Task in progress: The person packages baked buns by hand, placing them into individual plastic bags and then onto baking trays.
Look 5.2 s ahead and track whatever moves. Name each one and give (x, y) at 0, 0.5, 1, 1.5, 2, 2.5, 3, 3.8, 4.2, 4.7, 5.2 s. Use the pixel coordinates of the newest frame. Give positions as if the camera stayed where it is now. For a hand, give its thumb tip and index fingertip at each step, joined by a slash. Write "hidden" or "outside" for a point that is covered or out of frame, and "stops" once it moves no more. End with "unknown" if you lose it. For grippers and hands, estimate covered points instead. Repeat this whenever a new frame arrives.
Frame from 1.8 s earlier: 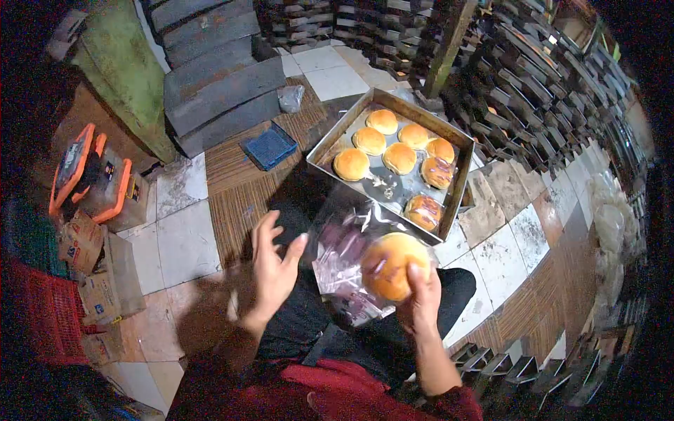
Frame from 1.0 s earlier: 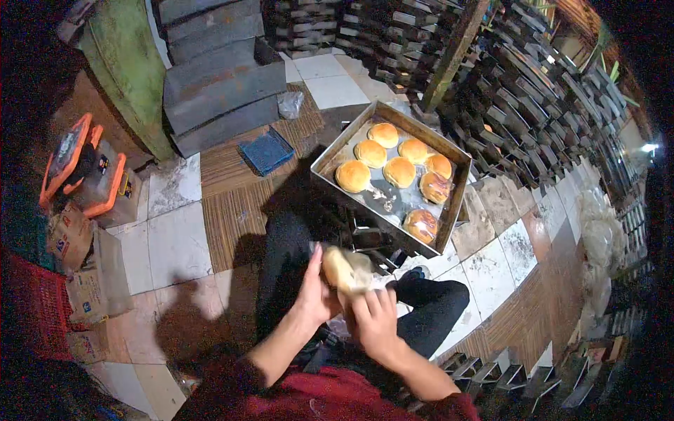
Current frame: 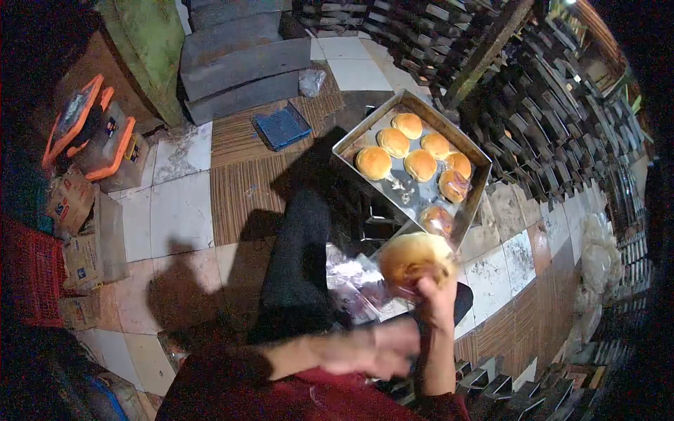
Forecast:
golden baked bun: (415, 263) (320, 308) (321, 300) (322, 325) (320, 292) (404, 188) stops
golden baked bun: (373, 162) (373, 162) (373, 162) (373, 162) (373, 162) (373, 162) (373, 162) (373, 162) (373, 162) (370, 168) (397, 172)
clear printed plastic bag: (396, 269) (321, 300) (323, 290) (322, 314) (320, 292) (404, 188) stops
clear printed plastic bag: hidden hidden hidden hidden hidden hidden (367, 297) (339, 233) (311, 212) (310, 204) (325, 211)
left hand: (380, 344)/(406, 343) (307, 272)/(303, 272) (315, 262)/(316, 265) (322, 286)/(319, 284) (288, 285)/(298, 291) (275, 272)/(291, 282) (343, 290)/(349, 290) (302, 247)/(307, 245) (275, 219)/(277, 222) (269, 221)/(278, 225) (277, 219)/(291, 237)
right hand: (412, 290)/(416, 250) (345, 276)/(337, 283) (353, 283)/(352, 283) (362, 298)/(362, 297) (335, 308)/(346, 289) (421, 241)/(438, 226) (393, 292)/(395, 288) (368, 211)/(374, 218) (361, 138)/(369, 142) (359, 153)/(372, 148) (408, 156)/(401, 158)

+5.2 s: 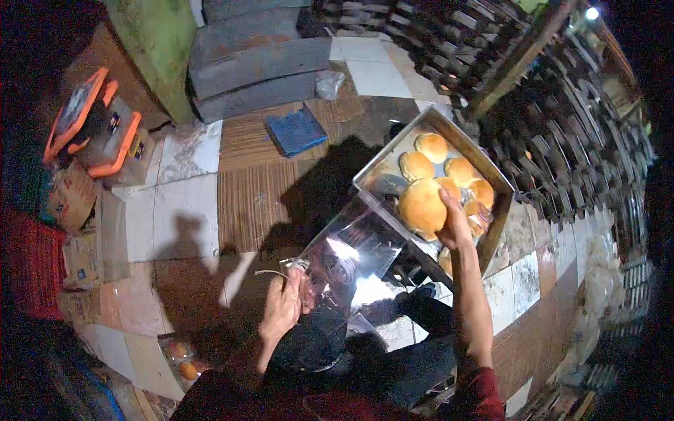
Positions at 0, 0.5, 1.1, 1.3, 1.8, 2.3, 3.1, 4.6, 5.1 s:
golden baked bun: (423, 207) (400, 320) (419, 316) (426, 323) (384, 313) (357, 296) (345, 245) (344, 264) (380, 259)
clear printed plastic bag: (345, 258) (357, 304) (356, 291) (364, 300) (380, 284) (352, 298) (350, 270) (343, 261) (374, 258)
left hand: (291, 265)/(306, 283) (339, 286)/(343, 295) (322, 279)/(337, 298) (334, 287)/(340, 299) (395, 333)/(387, 298) (347, 286)/(384, 295) (302, 255)/(349, 241) (316, 282)/(309, 288) (290, 318)/(301, 318)
right hand: (438, 194)/(429, 193) (455, 311)/(427, 298) (458, 318)/(438, 305) (465, 342)/(460, 308) (403, 379)/(413, 332) (367, 368)/(373, 344) (357, 420)/(364, 413) (392, 289)/(384, 303) (393, 297)/(423, 250)

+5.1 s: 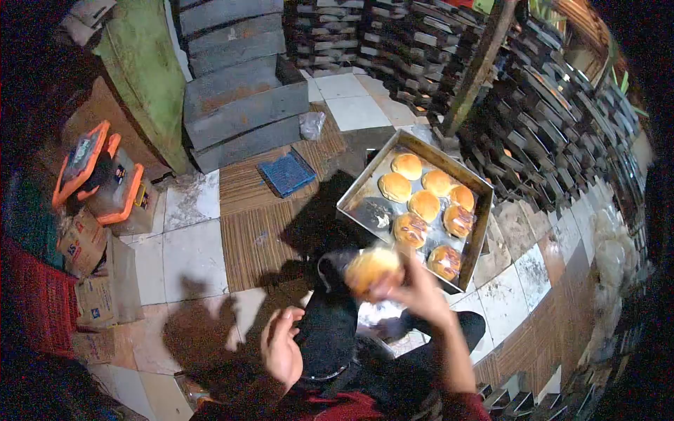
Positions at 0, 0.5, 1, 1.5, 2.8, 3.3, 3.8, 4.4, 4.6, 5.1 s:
golden baked bun: (373, 272) (369, 216) stops
clear printed plastic bag: (368, 272) (369, 216) stops
clear printed plastic bag: hidden hidden hidden hidden (369, 342) (371, 318) (346, 272) (328, 237) (329, 239) (344, 246)
left hand: (289, 313)/(298, 313) (314, 321)/(322, 321) (372, 327)/(369, 323) (370, 331)/(366, 330) (363, 313)/(360, 316) (351, 295)/(356, 289) (322, 269)/(319, 276) (302, 255)/(305, 256) (301, 256)/(306, 258) (319, 258)/(320, 253)
right hand: (373, 286)/(394, 244) (368, 344)/(376, 328) (380, 346)/(380, 335) (381, 346)/(379, 340) (374, 355)/(374, 352) (386, 334)/(394, 318) (379, 234)/(384, 238) (373, 208)/(373, 202) (393, 166)/(402, 169) (401, 168)/(394, 171)

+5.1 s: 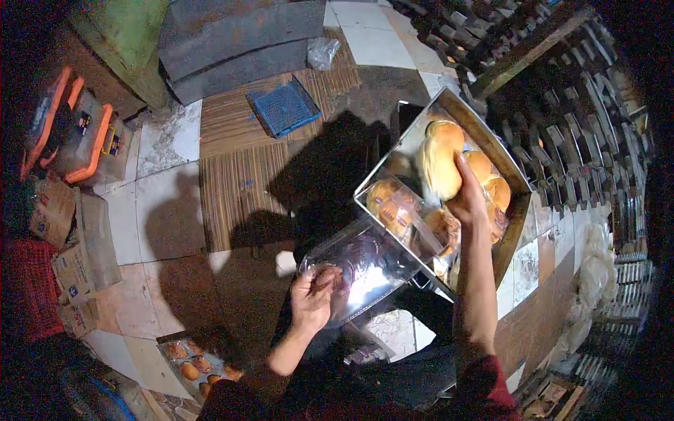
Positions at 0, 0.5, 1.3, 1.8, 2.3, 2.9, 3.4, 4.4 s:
golden baked bun: (440, 168) (460, 310) (393, 316) (375, 276) (451, 330) (357, 329) (352, 300) (429, 143)
clear printed plastic bag: (363, 263) (409, 268) (380, 301) (373, 278) (431, 309) (362, 314) (356, 282) (429, 143)
left hand: (326, 277)/(327, 268) (346, 329)/(326, 295) (393, 344)/(430, 345) (351, 414)/(433, 355) outside/(444, 404) (360, 355)/(356, 350) (360, 329)/(350, 333) (339, 376)/(348, 368)
right hand: (459, 156)/(444, 153) (468, 350)/(484, 321) (398, 409)/(412, 401) (404, 412)/(409, 408) outside/(505, 372) (390, 357)/(387, 357) (420, 334)/(418, 342) (384, 345)/(389, 331)

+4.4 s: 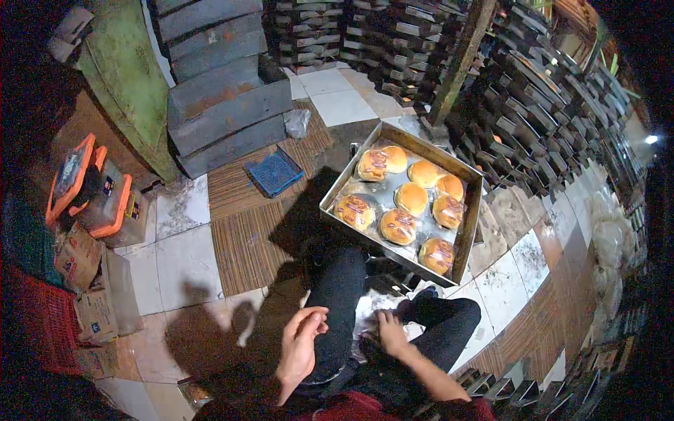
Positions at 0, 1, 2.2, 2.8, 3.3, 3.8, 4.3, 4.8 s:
golden baked bun: (412, 199) (412, 199) (412, 199) (412, 199) (405, 196) (393, 264) (398, 295) (344, 257)
clear printed plastic bag: hidden hidden (386, 315) (372, 271) (345, 247) (360, 272) (399, 310) (349, 275)
left hand: (317, 316)/(324, 310) (382, 317)/(379, 315) (370, 301)/(372, 305) (344, 264)/(342, 269) (322, 244)/(335, 250) (351, 261)/(346, 247) (408, 325)/(374, 261) (327, 270)/(371, 259)
right hand: (375, 328)/(376, 313) (371, 351)/(366, 339) (411, 303)/(407, 300) (415, 236)/(417, 245) (404, 178)/(418, 185) (399, 263)/(405, 248) (369, 373)/(390, 314) (349, 358)/(370, 320)

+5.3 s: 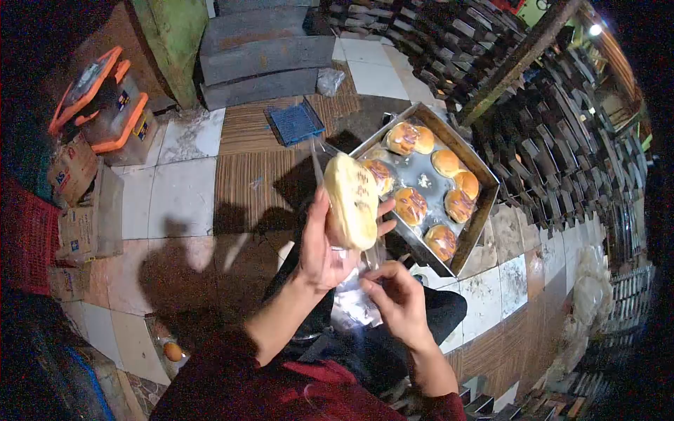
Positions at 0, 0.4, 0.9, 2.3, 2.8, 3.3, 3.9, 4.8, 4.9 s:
golden baked bun: (352, 202) (336, 187) (352, 213) (342, 250) (336, 244) (431, 162) stops
clear printed plastic bag: (352, 229) (342, 211) (352, 239) (340, 249) (335, 242) (431, 162) stops
left hand: (313, 184)/(362, 173) (302, 177)/(342, 163) (315, 189)/(352, 180) (332, 239)/(332, 241) (292, 249)/(301, 244) (323, 262)/(329, 255) (349, 300)/(350, 286) (342, 297)/(339, 282) (357, 285)/(353, 273)
right hand: (364, 291)/(372, 277) (349, 378)/(348, 373) (368, 336)/(374, 322) (398, 255)/(392, 264) (375, 263)/(379, 236) (363, 304)/(369, 293) (358, 292)/(370, 287) (361, 305)/(361, 298) (359, 307)/(360, 297)

